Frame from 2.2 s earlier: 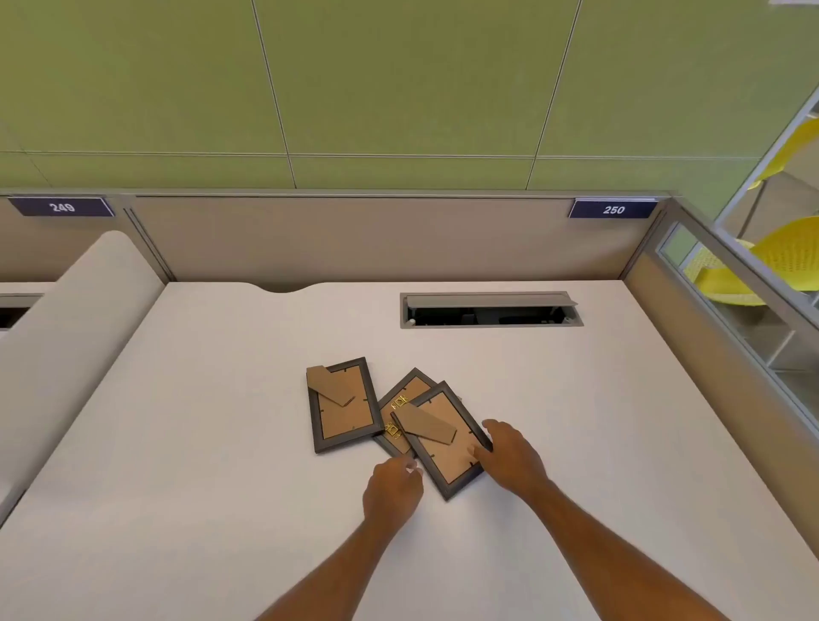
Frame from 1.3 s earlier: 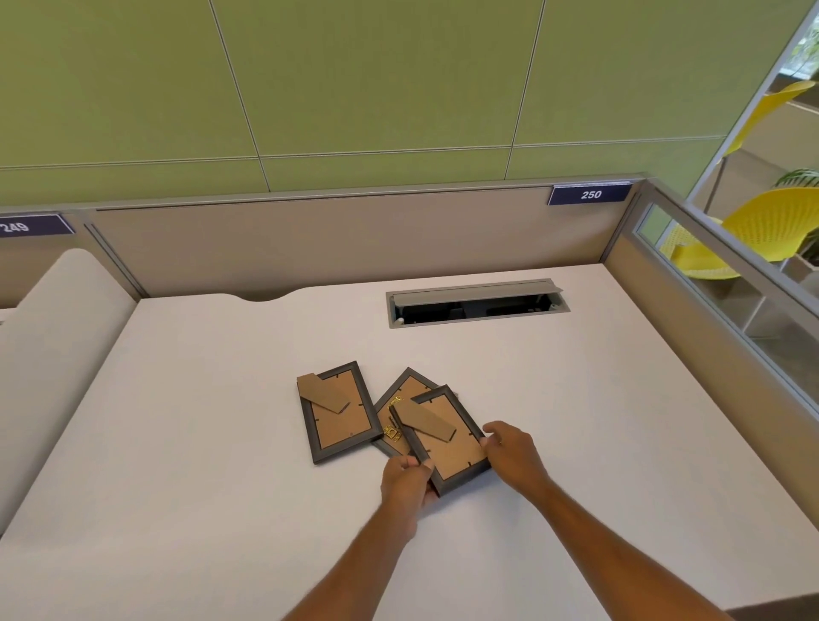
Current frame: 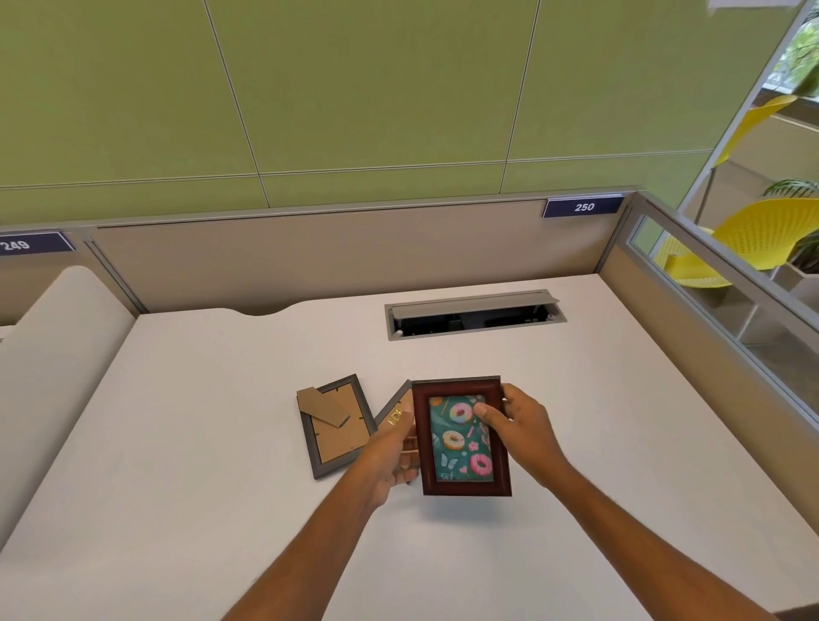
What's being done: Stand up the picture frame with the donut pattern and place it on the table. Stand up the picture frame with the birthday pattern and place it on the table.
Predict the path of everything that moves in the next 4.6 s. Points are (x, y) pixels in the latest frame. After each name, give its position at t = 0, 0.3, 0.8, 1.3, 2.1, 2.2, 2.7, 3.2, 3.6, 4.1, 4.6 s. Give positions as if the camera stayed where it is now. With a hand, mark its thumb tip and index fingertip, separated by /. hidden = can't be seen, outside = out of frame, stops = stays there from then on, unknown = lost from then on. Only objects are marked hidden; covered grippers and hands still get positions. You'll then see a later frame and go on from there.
brown picture frame with donut pattern: (462, 437) (460, 444) (474, 432) (493, 381) (491, 350) (491, 352) (493, 363) stops
left hand: (411, 409)/(428, 436) (408, 408)/(443, 435) (425, 396)/(461, 413) (451, 385)/(466, 400) (472, 397)/(462, 376) (473, 395)/(462, 376) (475, 403)/(462, 381) (479, 403)/(455, 382) (471, 399)/(450, 380) (412, 417)/(406, 399) (321, 463)/(308, 449)
right hand: (480, 406)/(483, 398) (478, 409)/(480, 403) (494, 397)/(486, 400) (512, 348)/(501, 357) (518, 315)/(497, 331) (519, 317)/(498, 333) (522, 329)/(497, 346) (528, 333)/(506, 344) (535, 345)/(525, 354) (486, 405)/(484, 401) (406, 426)/(404, 418)

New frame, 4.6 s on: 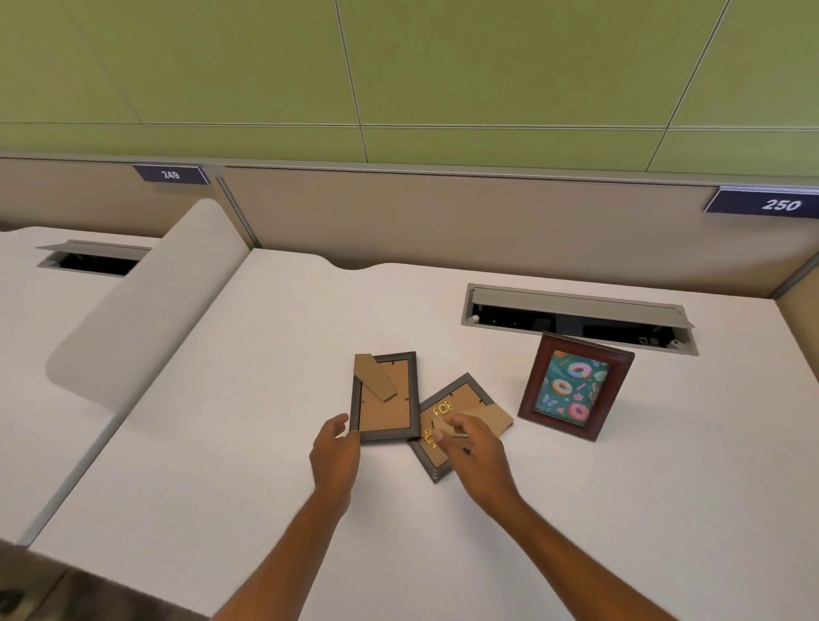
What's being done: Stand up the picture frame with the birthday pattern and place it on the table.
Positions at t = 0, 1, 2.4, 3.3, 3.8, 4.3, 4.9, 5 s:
brown picture frame with birthday pattern: (385, 397) (386, 395) (374, 390) (389, 420) (382, 409) (380, 373) (387, 341) (388, 342)
left hand: (351, 435)/(346, 416) (348, 429)/(347, 416) (341, 387)/(342, 378) (324, 365)/(365, 387) (317, 355)/(360, 375) (333, 320)/(364, 341) (355, 294)/(373, 311) (356, 295)/(374, 311)
right hand: (438, 431)/(442, 419) (403, 423)/(411, 416) (407, 353)/(400, 353) (410, 367)/(402, 384) (401, 361)/(395, 378) (402, 333)/(394, 349) (414, 315)/(405, 326) (413, 316)/(405, 326)

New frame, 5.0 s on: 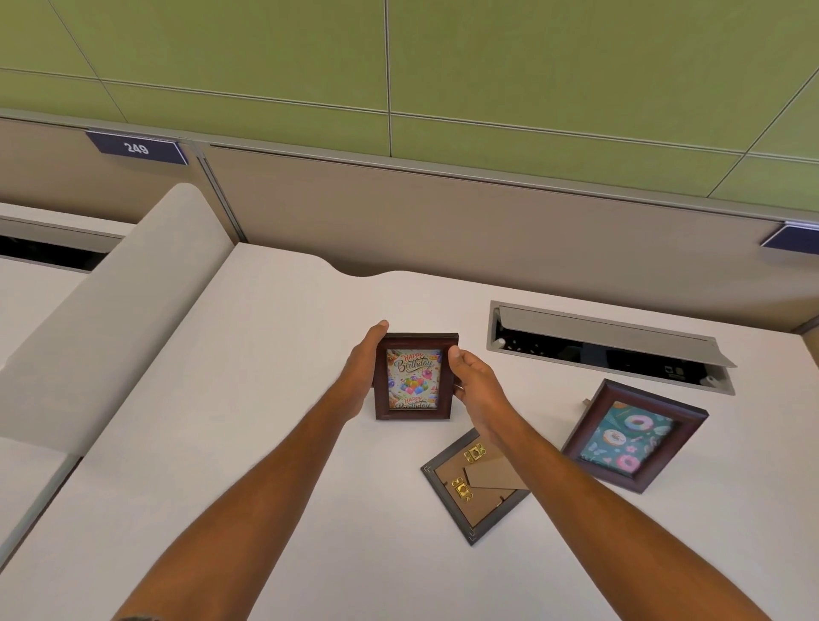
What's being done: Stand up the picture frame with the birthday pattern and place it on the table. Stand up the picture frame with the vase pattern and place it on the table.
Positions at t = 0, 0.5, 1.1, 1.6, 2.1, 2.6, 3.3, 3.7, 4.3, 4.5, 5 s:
black picture frame with flower vase pattern: (482, 480) (482, 480) (482, 480) (482, 480) (482, 480) (491, 496) (513, 498) (519, 497) (511, 497) (508, 504) (510, 522)
left hand: (385, 325)/(406, 345) (382, 324)/(407, 345) (319, 366)/(331, 379) (419, 445)/(430, 453) (450, 463)/(444, 455) (450, 476)/(448, 467) (465, 482)/(467, 472) (467, 471)/(474, 476) (453, 434)/(472, 469) (453, 436)/(484, 462) (459, 442)/(485, 464)
right hand: (452, 352)/(438, 361) (452, 356)/(438, 361) (497, 397)/(502, 389) (532, 505)/(540, 495) (514, 515)/(513, 519) (521, 526)/(517, 519) (545, 518)/(551, 495) (552, 513)/(538, 491) (544, 479)/(539, 465) stops

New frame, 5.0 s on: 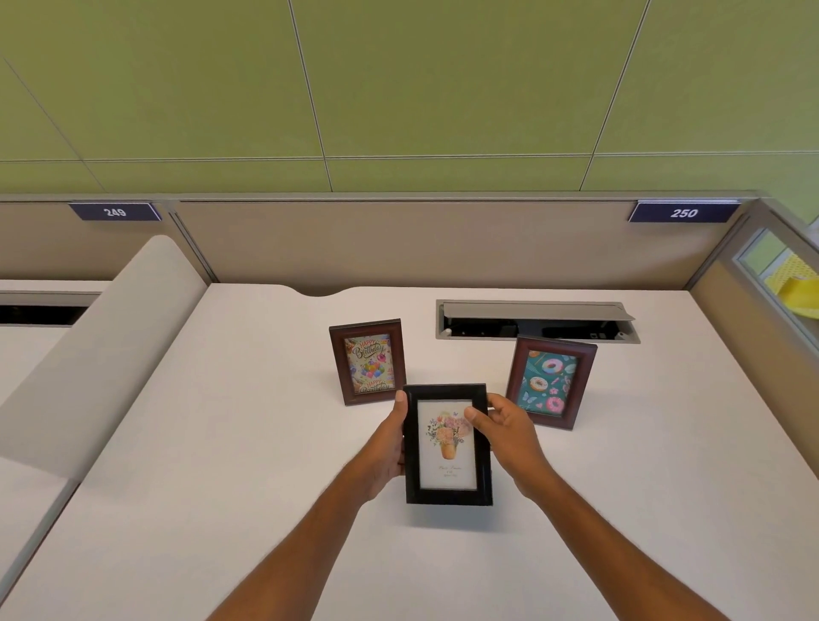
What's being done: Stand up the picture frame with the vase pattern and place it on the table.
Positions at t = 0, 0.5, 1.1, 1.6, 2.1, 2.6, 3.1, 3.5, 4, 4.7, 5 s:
black picture frame with flower vase pattern: (448, 444) (441, 445) (446, 435) (443, 427) (440, 423) (441, 424) (438, 424) (437, 426) (438, 439) (335, 430) (254, 397)
left hand: (403, 393)/(431, 413) (391, 389)/(428, 409) (414, 396)/(426, 399) (413, 382)/(426, 391) (396, 379)/(416, 397) (356, 415)/(384, 433) (373, 409)/(399, 427) (405, 425)/(408, 422) (399, 436)/(407, 444) (291, 437)/(292, 428) (214, 410)/(217, 400)
right hand: (470, 409)/(468, 400) (464, 416)/(461, 405) (476, 423)/(470, 411) (470, 411)/(464, 403) (464, 413)/(464, 403) (471, 427)/(478, 418) (472, 415)/(476, 412) (479, 411)/(471, 410) (478, 408)/(467, 415) (373, 385)/(364, 387) (294, 351)/(286, 355)

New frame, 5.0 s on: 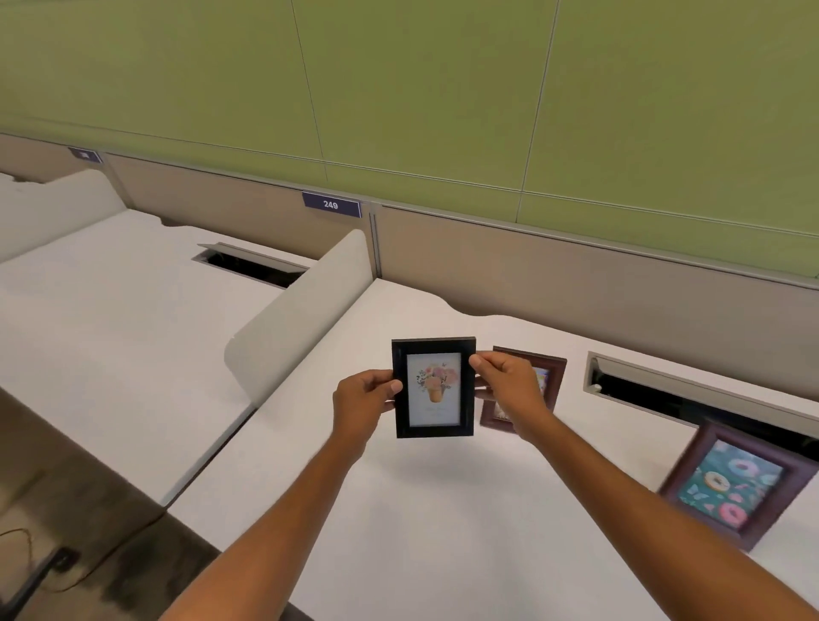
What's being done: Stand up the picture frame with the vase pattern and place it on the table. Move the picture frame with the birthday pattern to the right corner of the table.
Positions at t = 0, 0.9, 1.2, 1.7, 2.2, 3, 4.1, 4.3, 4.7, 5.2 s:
black picture frame with flower vase pattern: (434, 388) (390, 279) stops
left hand: (394, 387)/(398, 379) (361, 277)/(362, 272) (361, 272)/(362, 269) (364, 273)/(363, 271) (363, 276)/(361, 276) (374, 318)/(370, 321) (483, 371)/(480, 362) (488, 374)/(485, 365) (487, 386)/(491, 384) (494, 372)/(498, 372)
right hand: (476, 358)/(465, 360) (417, 256)/(409, 262) (411, 254)/(404, 258) (412, 259)/(406, 263) (410, 258)/(405, 266) (427, 261)/(434, 275) (562, 360)/(565, 341) (556, 385)/(561, 363) (559, 397)/(552, 386) (571, 383)/(564, 372)

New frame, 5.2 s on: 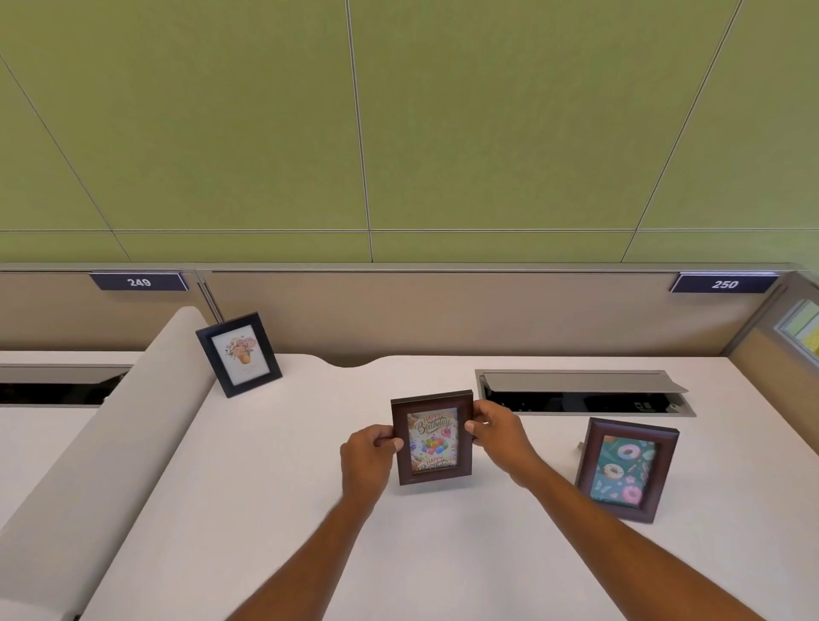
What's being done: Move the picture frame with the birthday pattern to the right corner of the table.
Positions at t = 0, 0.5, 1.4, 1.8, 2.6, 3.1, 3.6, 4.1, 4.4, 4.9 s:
brown picture frame with birthday pattern: (433, 438) (476, 391) (682, 343) (749, 354) (758, 360) (743, 360) (742, 364) (747, 363) (754, 361) (754, 361)
left hand: (394, 444)/(398, 442) (445, 398)/(447, 389) (655, 339)/(664, 334) (711, 342)/(729, 339) (720, 343)/(727, 343) (704, 346)/(710, 344) (704, 350)/(704, 349) (709, 347)/(704, 346) (705, 339)/(700, 337) (684, 314)/(703, 315)
right hand: (472, 425)/(462, 416) (529, 380)/(516, 369) (772, 335)/(754, 322) outside outside/(788, 345) outside/(772, 345) (812, 351)/(766, 353) (818, 352)/(769, 357) (818, 361)/(776, 372) outside/(803, 398)

